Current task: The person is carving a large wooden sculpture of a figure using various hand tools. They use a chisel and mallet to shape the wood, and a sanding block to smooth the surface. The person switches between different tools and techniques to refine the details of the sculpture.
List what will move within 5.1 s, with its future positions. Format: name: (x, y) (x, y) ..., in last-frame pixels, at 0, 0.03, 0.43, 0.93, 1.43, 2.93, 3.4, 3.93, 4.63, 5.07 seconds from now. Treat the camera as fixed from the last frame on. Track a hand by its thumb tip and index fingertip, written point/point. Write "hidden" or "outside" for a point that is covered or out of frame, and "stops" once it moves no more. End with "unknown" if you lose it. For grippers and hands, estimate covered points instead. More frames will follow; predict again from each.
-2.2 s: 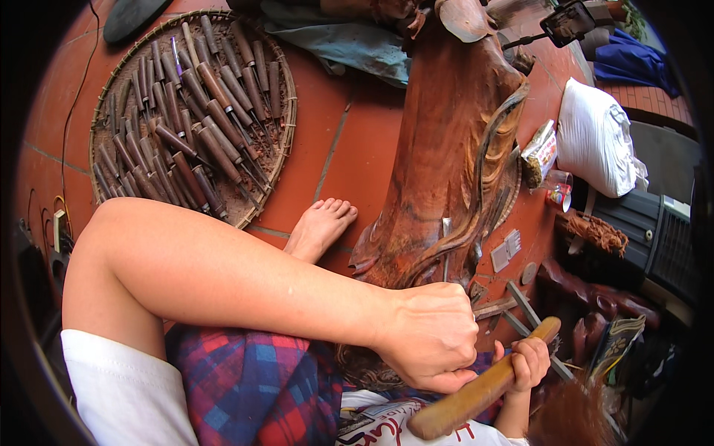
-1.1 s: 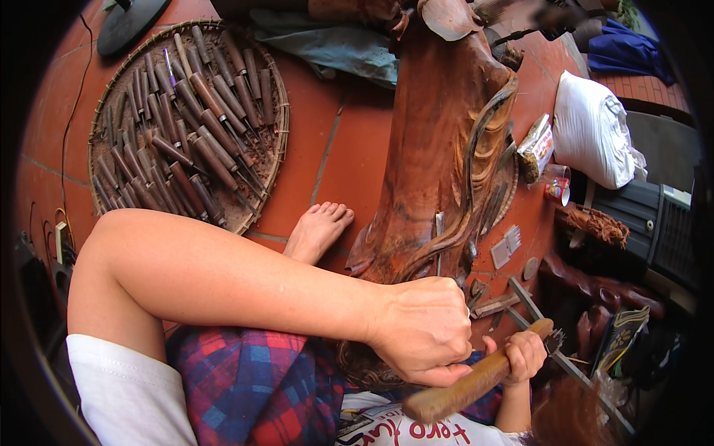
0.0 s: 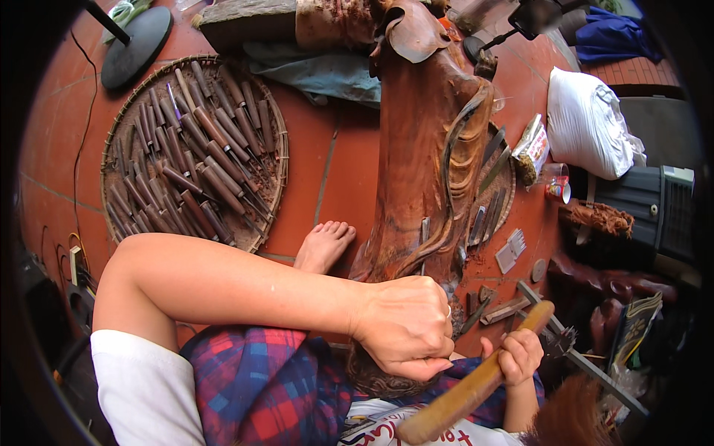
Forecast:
wooden mallet: (480, 381) (476, 375) (482, 380) (486, 377) (478, 367) (483, 389) (478, 380) (476, 374) (480, 363) (481, 369)
left hand: (435, 366)/(417, 346) (436, 366)/(417, 346) (438, 363)/(419, 343) (440, 365)/(419, 344) (437, 361)/(419, 341) (445, 378)/(421, 359) (436, 372)/(417, 352) (431, 364)/(413, 344) (429, 355)/(417, 337) (422, 368)/(413, 350)

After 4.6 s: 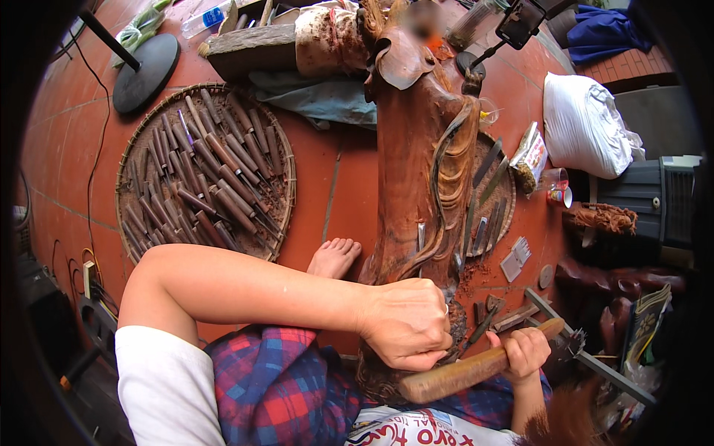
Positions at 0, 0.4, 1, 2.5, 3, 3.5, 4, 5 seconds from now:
wooden mallet: (484, 366) (485, 372) (485, 372) (572, 366) hidden hidden hidden hidden
wood-handled chisel: hidden hidden hidden (282, 186) (181, 237) hidden hidden hidden
left hand: (430, 357)/(418, 340) (425, 369)/(416, 353) (451, 346)/(439, 333) (290, 184)/(290, 165) (183, 230)/(163, 219) (183, 208)/(153, 188) (416, 72)/(451, 15) (340, 194)/(349, 183)
right hand: (488, 337)/(508, 344) (488, 339)/(509, 345) (485, 343)/(506, 347) (565, 374)/(580, 370) (460, 365)/(466, 364) (464, 368)/(467, 368) (550, 278)/(552, 276) (550, 229)/(542, 189)

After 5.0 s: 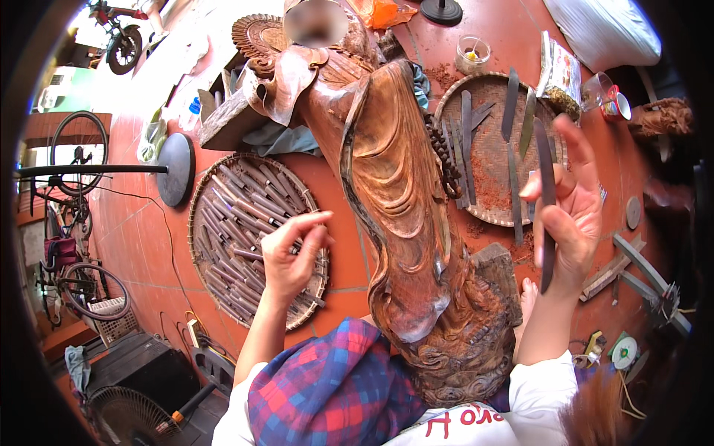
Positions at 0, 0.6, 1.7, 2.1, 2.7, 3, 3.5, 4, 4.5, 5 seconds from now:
flat steel scraper blade: (548, 203) (450, 169) hidden hidden hidden hidden hidden hidden hidden hidden
left hand: (318, 226)/(324, 213) (349, 224)/(345, 195) (366, 226)/(331, 198) (370, 230)/(339, 203) (357, 223)/(318, 192) (361, 230)/(327, 198) (362, 236)/(326, 203) (363, 236)/(330, 206) (351, 228)/(324, 193) (355, 232)/(330, 201)
right hand: (557, 196)/(540, 129) (389, 211)/(395, 205) (270, 251)/(282, 245) (275, 257)/(290, 248) (249, 265)/(266, 249) (259, 261)/(273, 250) (255, 256)/(269, 244) (267, 264)/(281, 252) (266, 254)/(274, 247) (264, 270)/(281, 257)

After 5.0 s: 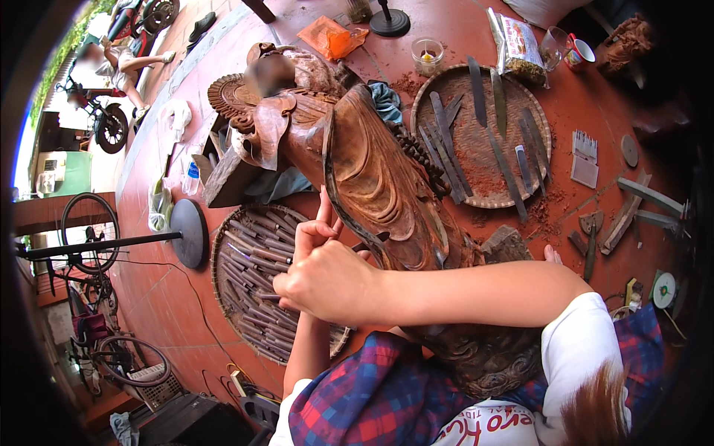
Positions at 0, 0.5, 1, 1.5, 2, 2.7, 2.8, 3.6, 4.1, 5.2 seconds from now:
left hand: (359, 250)/(328, 229) (354, 245)/(323, 224) (357, 247)/(324, 230) (325, 246)/(305, 214) (334, 247)/(309, 225) (345, 254)/(313, 212) (347, 251)/(319, 209) (366, 200)/(354, 195) (352, 215)/(338, 182) (334, 220)/(321, 209)
right hand: (286, 303)/(300, 288) (288, 292)/(296, 283) (287, 274)/(295, 269) (297, 284)/(302, 272) (278, 296)/(290, 273) (278, 279)/(288, 266) (276, 289)/(290, 274) (286, 98)/(284, 151) (279, 177)/(311, 222) (279, 165)/(301, 214)

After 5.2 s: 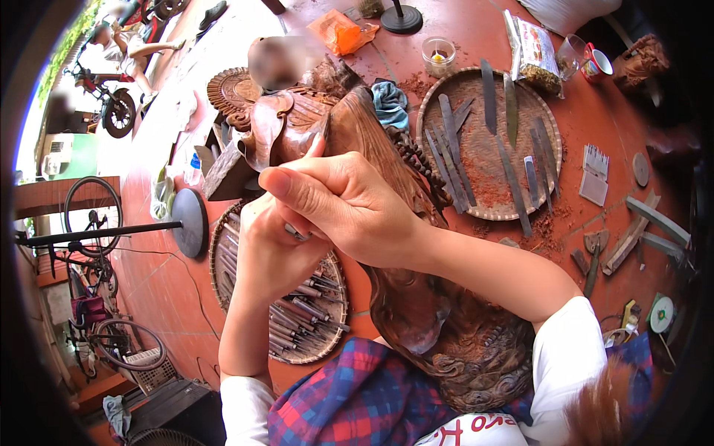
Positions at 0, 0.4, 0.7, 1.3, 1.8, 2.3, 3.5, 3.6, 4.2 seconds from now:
flat steel scraper blade: hidden hidden hidden hidden hidden hidden (356, 185) (337, 191) (324, 206)
left hand: (327, 226)/(314, 215) (328, 214)/(309, 204) (328, 216)/(319, 188) (325, 226)/(317, 200) (333, 225)/(334, 200) (328, 225)/(332, 200) (349, 226)/(346, 217) (343, 225)/(337, 216) (339, 224)/(331, 176)
right hand: (264, 177)/(288, 225) (282, 150)/(292, 208) (289, 154)/(300, 210) (275, 155)/(306, 213) (261, 199)/(294, 234) (269, 202)/(302, 240) (331, 233)/(335, 207) (345, 230)/(347, 204) (344, 214)/(331, 201)

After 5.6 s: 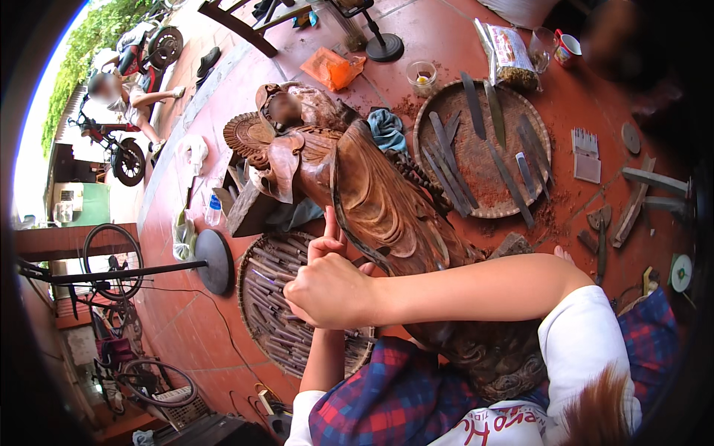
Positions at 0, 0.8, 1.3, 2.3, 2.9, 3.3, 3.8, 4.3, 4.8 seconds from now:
flat steel scraper blade: hidden hidden hidden (460, 226) (441, 211) (364, 223) (365, 219) (366, 224) hidden
left hand: (372, 263)/(340, 244) (367, 270)/(333, 246) (365, 261)/(343, 241) (313, 228)/(309, 215) (339, 271)/(319, 234) (392, 252)/(386, 238) (384, 231)/(354, 187) (377, 235)/(350, 186) (366, 231)/(351, 201)
right hand: (304, 306)/(303, 292) (308, 306)/(292, 293) (305, 302)/(305, 288) (425, 233)/(418, 228) (407, 238)/(409, 231) (314, 176)/(321, 207) (325, 176)/(335, 206) (321, 186)/(333, 212) (313, 192)/(323, 214)

